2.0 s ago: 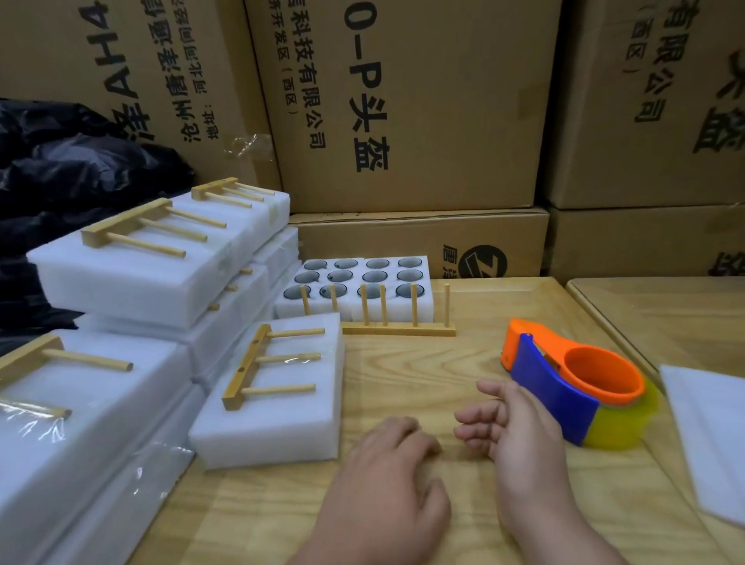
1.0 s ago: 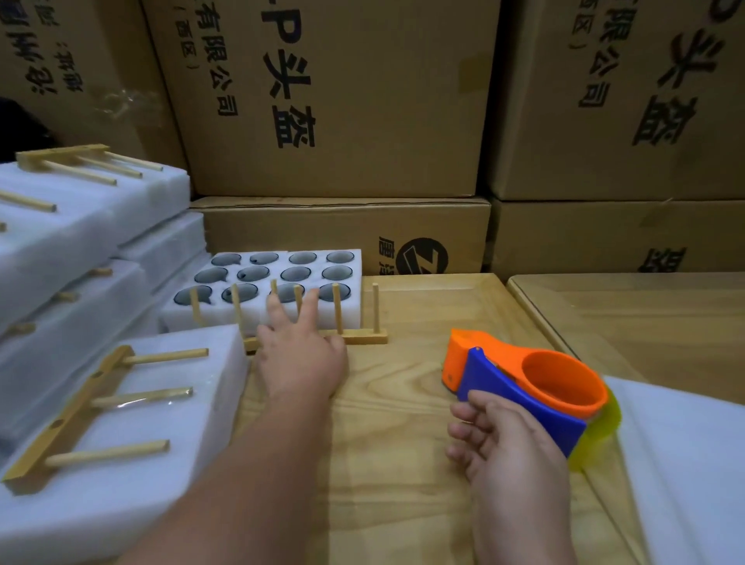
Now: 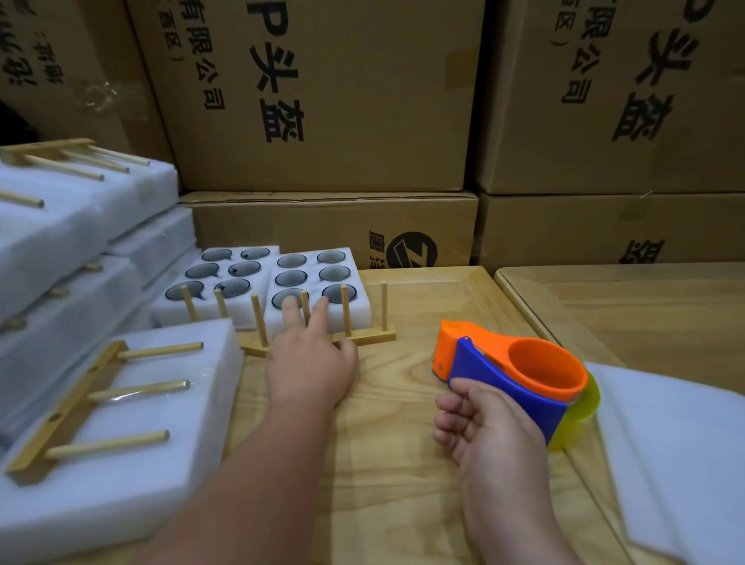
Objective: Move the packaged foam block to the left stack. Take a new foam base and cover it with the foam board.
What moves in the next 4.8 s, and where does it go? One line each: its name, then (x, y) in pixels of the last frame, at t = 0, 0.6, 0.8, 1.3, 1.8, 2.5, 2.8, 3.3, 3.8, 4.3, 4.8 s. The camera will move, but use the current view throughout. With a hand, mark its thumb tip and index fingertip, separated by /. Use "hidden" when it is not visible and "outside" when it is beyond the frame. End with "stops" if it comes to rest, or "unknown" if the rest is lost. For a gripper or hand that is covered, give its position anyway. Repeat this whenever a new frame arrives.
white foam block with six glass cups: (317, 288) (339, 324) (346, 347) (348, 421) (332, 456) (322, 473) outside outside outside outside outside
wooden frame with three pegs: (347, 331) (383, 376) (393, 417) (392, 538) outside outside outside outside outside outside outside
thin white foam sheet: (687, 460) (687, 460) (687, 460) (687, 460) (687, 460) (687, 460) (687, 460) (687, 460) (714, 460) outside outside
left hand: (338, 337)/(319, 299) (373, 397)/(347, 337) (376, 440)/(354, 367) outside/(370, 529) outside outside outside outside outside outside outside
right hand: (465, 392)/(445, 384) (484, 390)/(464, 383) (499, 396)/(477, 387) (487, 413)/(469, 410) (412, 461)/(399, 443) (386, 527)/(376, 442) outside/(406, 558) outside (716, 494)/outside outside outside

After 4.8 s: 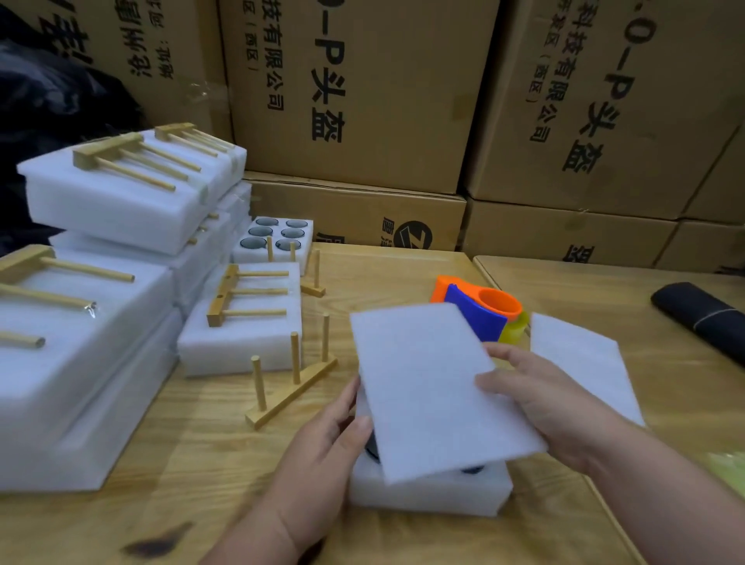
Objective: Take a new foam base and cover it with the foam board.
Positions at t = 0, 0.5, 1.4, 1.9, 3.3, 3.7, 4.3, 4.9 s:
white foam block with six glass cups: (426, 480) (426, 492) (430, 480) (431, 481) (422, 461) stops
wooden frame with three pegs: (296, 382) (296, 382) (296, 382) (296, 382) (295, 379) (287, 364) (377, 310) (373, 362)
thin white foam sheet: (436, 387) (432, 405) (428, 397) (427, 397) (421, 399) stops
left hand: (373, 418)/(373, 371) (368, 414)/(373, 378) (357, 416)/(359, 389) (350, 418)/(371, 394) (267, 396)/(235, 372) (271, 379)/(259, 391) (354, 253)/(368, 294) (341, 316)/(360, 336)
right hand: (476, 382)/(467, 353) (468, 379)/(468, 415) (462, 383)/(458, 408) (469, 370)/(457, 391) (356, 363)/(368, 323) (356, 363)/(369, 324) (363, 364)/(367, 328) (386, 352)/(377, 350)

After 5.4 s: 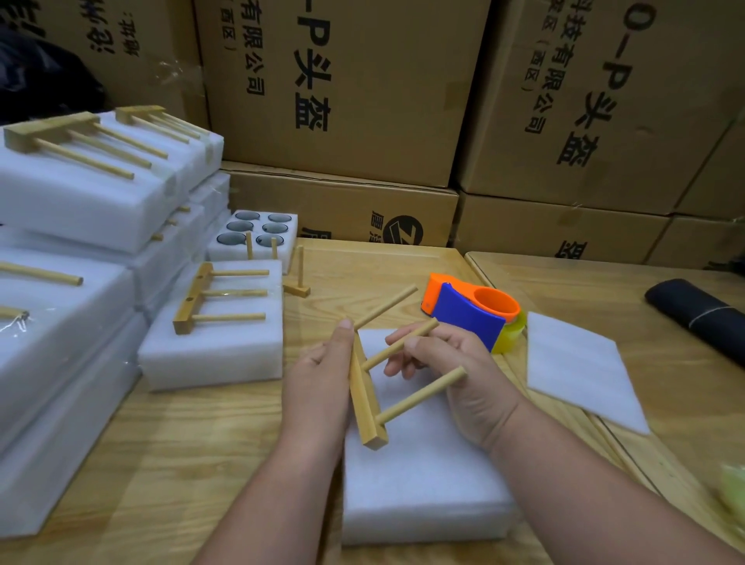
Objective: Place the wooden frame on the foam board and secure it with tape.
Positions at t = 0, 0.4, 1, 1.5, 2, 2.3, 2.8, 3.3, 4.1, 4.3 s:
white foam block with six glass cups: (425, 495) (425, 495) (425, 495) (425, 495) (424, 481) (421, 468) (430, 494) stops
wooden frame with three pegs: (377, 370) (380, 361) (398, 385) (399, 392) (403, 386) stops
thin white foam sheet: (421, 419) (421, 419) (421, 419) (421, 419) (415, 408) (410, 405) (435, 440) stops
orange and blue tape dispenser: (473, 312) (473, 312) (473, 312) (473, 312) (465, 314) (463, 308) (497, 308) (553, 335) (497, 351) (495, 362)
left hand: (344, 315)/(357, 360) (364, 360)/(378, 330) (366, 377)/(374, 332) (362, 382)/(375, 330) (364, 380)/(366, 325) (357, 387)/(363, 332) (326, 366)/(314, 323) (582, 455)/(469, 286) (407, 434)/(355, 222) (431, 464)/(418, 287)
right hand: (408, 340)/(386, 344) (418, 342)/(404, 340) (431, 350)/(442, 364) (408, 378)/(410, 389) (473, 308)/(488, 310) (455, 327)/(477, 322) (486, 332)/(509, 340) (646, 317)/(540, 293) (488, 445)/(478, 368) (492, 433)/(479, 383)

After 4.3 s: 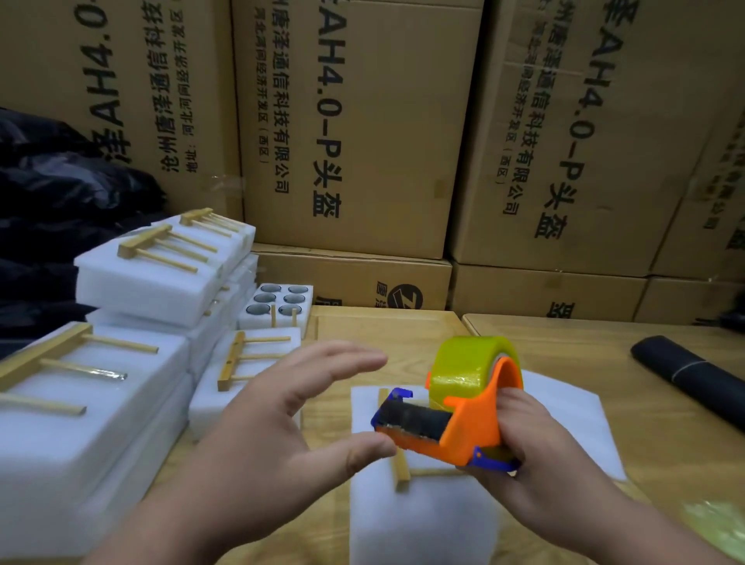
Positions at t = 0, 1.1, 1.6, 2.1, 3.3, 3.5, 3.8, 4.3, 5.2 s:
orange and blue tape dispenser: (454, 405) (431, 415) (413, 412) (408, 373) (514, 323) (514, 335) (501, 355) (485, 365) (472, 355)
left hand: (392, 451)/(388, 356) (367, 400)/(380, 401) (329, 366)/(336, 383) (324, 364)/(322, 371) (344, 380)/(377, 382) (347, 395)/(365, 382) (310, 369)/(353, 368) (356, 403)/(285, 357) (310, 404)/(281, 371)
right hand: (454, 458)/(445, 421) (447, 474)/(436, 439) (434, 384)/(434, 398) (427, 334)/(434, 356) (530, 274)/(520, 307) (526, 283)/(524, 319) (503, 305)/(512, 337) (481, 313)/(492, 347) (456, 301)/(469, 332)

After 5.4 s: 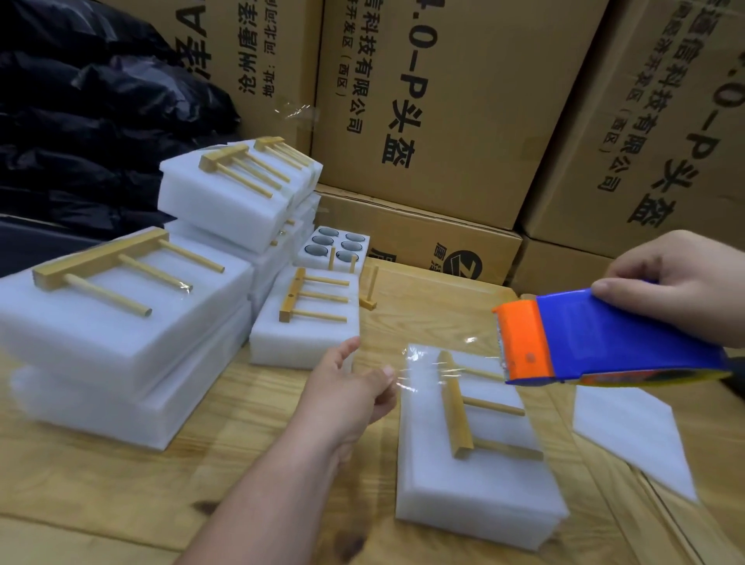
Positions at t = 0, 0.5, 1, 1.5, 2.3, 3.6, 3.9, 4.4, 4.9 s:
orange and blue tape dispenser: (605, 340) (523, 307) (502, 316) (523, 330) (551, 371) (545, 374) (545, 372) (549, 375) (551, 377)
left hand: (389, 370)/(359, 337) (383, 400)/(354, 380) (395, 413)/(376, 382) (455, 415)/(399, 326) (493, 422)/(459, 305) (467, 521)/(417, 342) (540, 453)/(440, 292) (556, 404)/(451, 293) (530, 415)/(455, 306)
right hand: (615, 271)/(588, 317) (456, 251)/(494, 266) (435, 269)/(469, 278) (467, 283)/(493, 294) (514, 316)/(529, 336) (511, 318)/(522, 335) (511, 312)/(527, 335) (513, 319)/(522, 341) (522, 329)/(538, 351)

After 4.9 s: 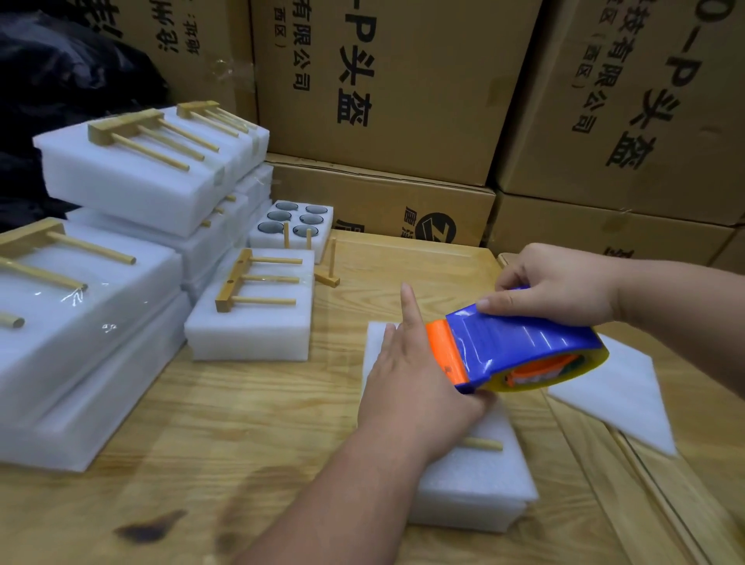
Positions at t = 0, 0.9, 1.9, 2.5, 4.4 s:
white foam block with six glass cups: (445, 483) (445, 483) (445, 483) (445, 483) (409, 405)
wooden frame with three pegs: (456, 422) (456, 422) (456, 422) (456, 422) (397, 341)
thin white foam sheet: (445, 414) (445, 414) (445, 414) (445, 414) (412, 363)
orange and blue tape dispenser: (512, 347) (615, 352) (587, 395) (624, 397) (594, 379)
left hand: (491, 391)/(401, 278) (491, 395)/(400, 309) (453, 360)/(410, 306) (451, 357)/(408, 306) (333, 426)/(305, 441)
right hand: (477, 297)/(499, 319) (596, 283)/(592, 317) (510, 354)/(558, 363) (538, 337)/(577, 349) (416, 445)/(447, 367)

